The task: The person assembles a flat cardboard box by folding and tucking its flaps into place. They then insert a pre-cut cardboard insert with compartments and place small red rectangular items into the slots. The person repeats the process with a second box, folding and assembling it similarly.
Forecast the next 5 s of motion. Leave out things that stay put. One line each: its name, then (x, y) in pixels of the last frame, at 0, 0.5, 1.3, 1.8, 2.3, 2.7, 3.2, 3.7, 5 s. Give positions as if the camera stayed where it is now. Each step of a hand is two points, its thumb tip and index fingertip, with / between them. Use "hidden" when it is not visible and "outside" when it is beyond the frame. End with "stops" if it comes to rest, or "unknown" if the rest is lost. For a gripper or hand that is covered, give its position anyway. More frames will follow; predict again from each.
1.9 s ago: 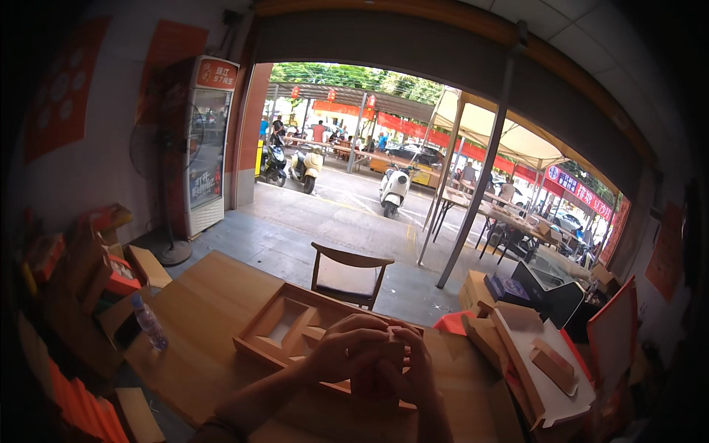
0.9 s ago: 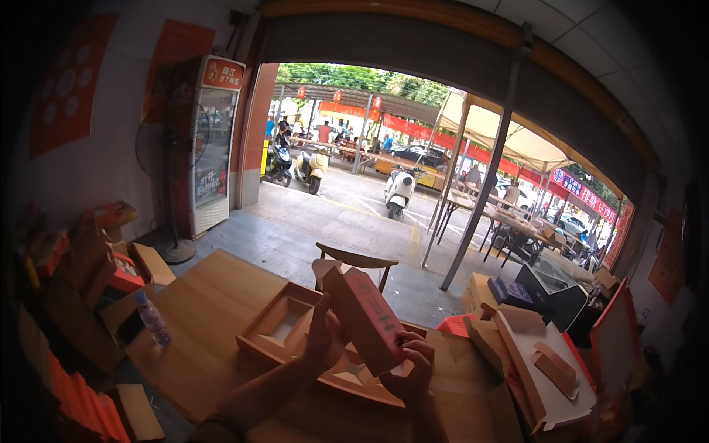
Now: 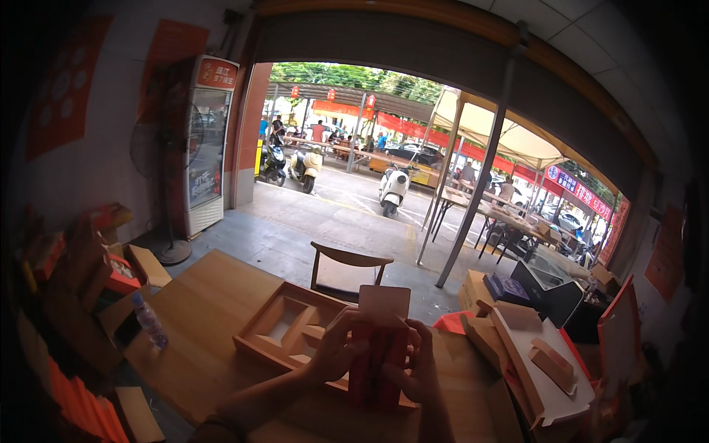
small cardboard box with red label: (378, 357) (379, 370) (375, 371) (379, 374) (412, 319) (334, 317) (281, 306) (282, 319) (275, 325)
left hand: (364, 345)/(369, 314) (367, 342)/(370, 325) (367, 342)/(379, 337) (371, 353)/(388, 341) (379, 335)/(366, 306) (318, 304)/(332, 292) (297, 305)/(284, 270) (296, 316)/(285, 289) (297, 311)/(286, 299)
right hand: (383, 365)/(410, 317) (380, 365)/(395, 333) (374, 367)/(399, 316) (381, 358)/(395, 326) (424, 337)/(445, 341) (345, 362)/(365, 365) (334, 396)/(334, 369) (343, 385)/(343, 387) (340, 392)/(341, 389)

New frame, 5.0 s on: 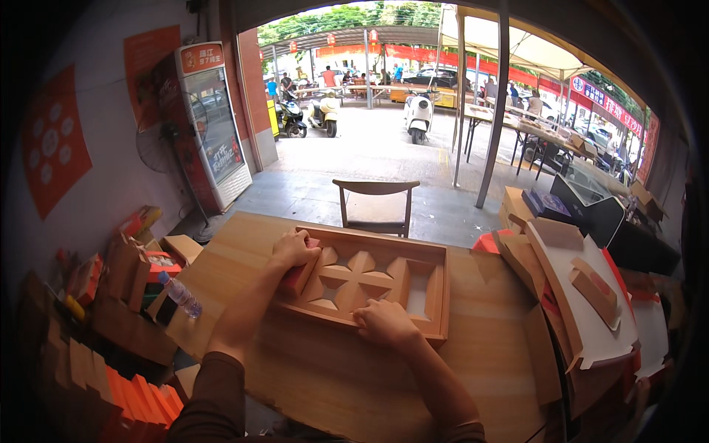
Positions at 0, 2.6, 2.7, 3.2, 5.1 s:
small cardboard box with red label: (596, 293) (596, 293) (596, 293) (590, 287) (409, 229)
left hand: (318, 250)/(306, 241) (167, 289)/(153, 277) (173, 301)/(159, 288) (227, 335)/(214, 315) (408, 282)/(384, 227)
right hand: (363, 328)/(366, 325) (467, 290)/(471, 258) (509, 272)/(515, 242) (593, 321)/(617, 297) (409, 265)/(420, 230)

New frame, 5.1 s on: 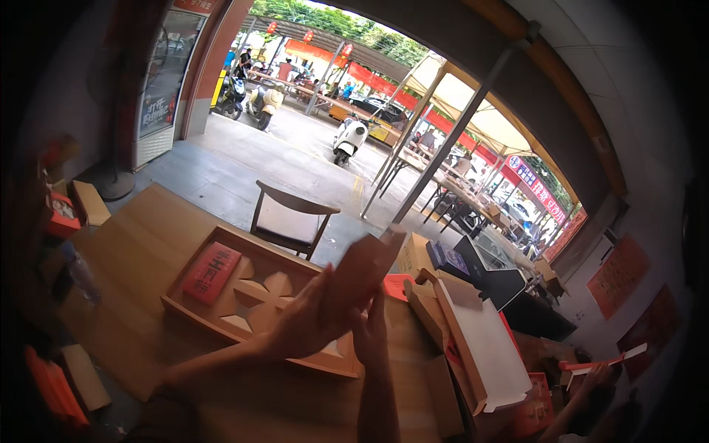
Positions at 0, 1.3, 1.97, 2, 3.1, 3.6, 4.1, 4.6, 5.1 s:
small cardboard box with red label: (357, 277) (320, 332) (360, 262) (355, 258) (347, 351) (341, 366) (347, 371) (350, 370) (358, 369)
left hand: (346, 327)/(335, 270) (326, 300)/(333, 275) (332, 301)/(330, 287) (330, 295)/(329, 282) (329, 310)/(340, 310) (322, 304)/(339, 294) (329, 317)/(337, 303) (333, 319)/(339, 306) (341, 347)/(347, 302)
right hand: (350, 311)/(360, 276) (346, 313)/(343, 293) (388, 297)/(399, 283) (377, 296)/(389, 281) (349, 318)/(347, 302) (339, 329)/(335, 317) (341, 328)/(360, 292) (341, 329)/(353, 296) (368, 342)/(372, 284)

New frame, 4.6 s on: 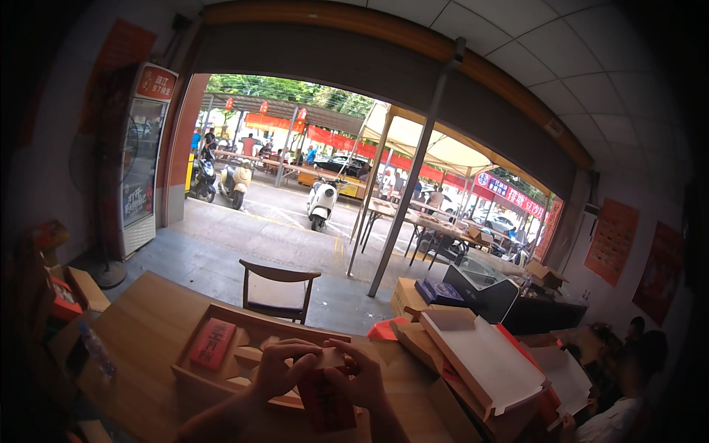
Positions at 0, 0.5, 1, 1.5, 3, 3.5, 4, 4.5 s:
small cardboard box with red label: (326, 391) (327, 385) (331, 391) (334, 378) (298, 357) (317, 371) (318, 378) (319, 378)
left hand: (315, 361)/(318, 350) (326, 382)/(323, 344) (319, 390)/(331, 354) (326, 374)/(325, 333) (278, 324)/(265, 301) (307, 348)/(311, 341) (303, 342)/(309, 336) (311, 354)/(320, 343)
right hand: (326, 369)/(330, 340) (346, 372)/(343, 327) (341, 412)/(318, 362) (337, 377)/(340, 333) (316, 382)/(322, 337) (314, 376)/(329, 338) (314, 378)/(346, 324) (312, 381)/(333, 329)

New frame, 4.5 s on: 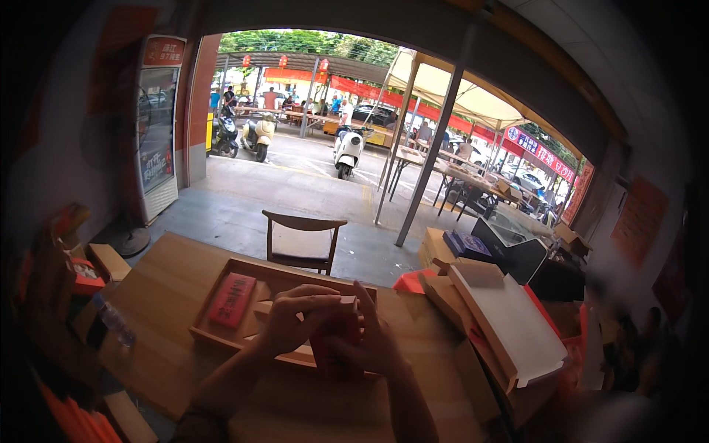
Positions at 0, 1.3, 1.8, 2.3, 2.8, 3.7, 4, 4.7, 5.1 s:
small cardboard box with red label: (337, 338) (348, 285) (284, 293) (351, 322) (348, 325) stops
large white-lined cardboard box lid: (507, 323) (507, 323) (507, 323) (507, 323) (507, 323) (507, 323) (507, 323) (509, 316) (503, 243)
left hand: (329, 310)/(339, 298) (325, 299)/(305, 261) (280, 278)/(266, 248) (376, 308)/(356, 287) (366, 306)/(347, 290) (357, 320)/(359, 299) (332, 418)/(349, 406) (265, 368)/(271, 351) (267, 361)/(272, 350)
right hand: (331, 340)/(354, 282) (369, 301)/(389, 298) (355, 319)/(373, 318) (376, 330)/(383, 313) (376, 330)/(384, 315) (372, 334)/(379, 311) (411, 321)/(424, 298) (502, 354)/(508, 352) (524, 345)/(533, 343)

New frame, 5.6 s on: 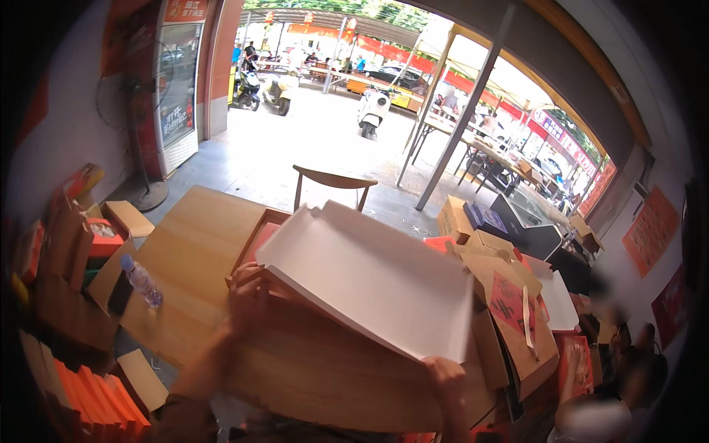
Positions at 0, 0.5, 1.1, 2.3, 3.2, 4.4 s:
small cardboard box with red label: (264, 238) (264, 238) (262, 264) (198, 244) stops
cardboard tray with compartment insert: (253, 246) (253, 246) (294, 286) (230, 220) stops
large white-lined cardboard box lid: (368, 282) (367, 286) (381, 277) (355, 310) (372, 317) (368, 311)
left hand: (267, 286)/(267, 275) (237, 278)/(250, 260) (261, 298)/(255, 289) (257, 284)/(260, 273) (258, 292)/(263, 274) (289, 335)/(276, 334)
right hand: (430, 364)/(427, 362) (425, 370)/(428, 361) (437, 364)/(440, 367) (427, 371)/(442, 357) (452, 382)/(449, 372) (439, 376)/(442, 379)

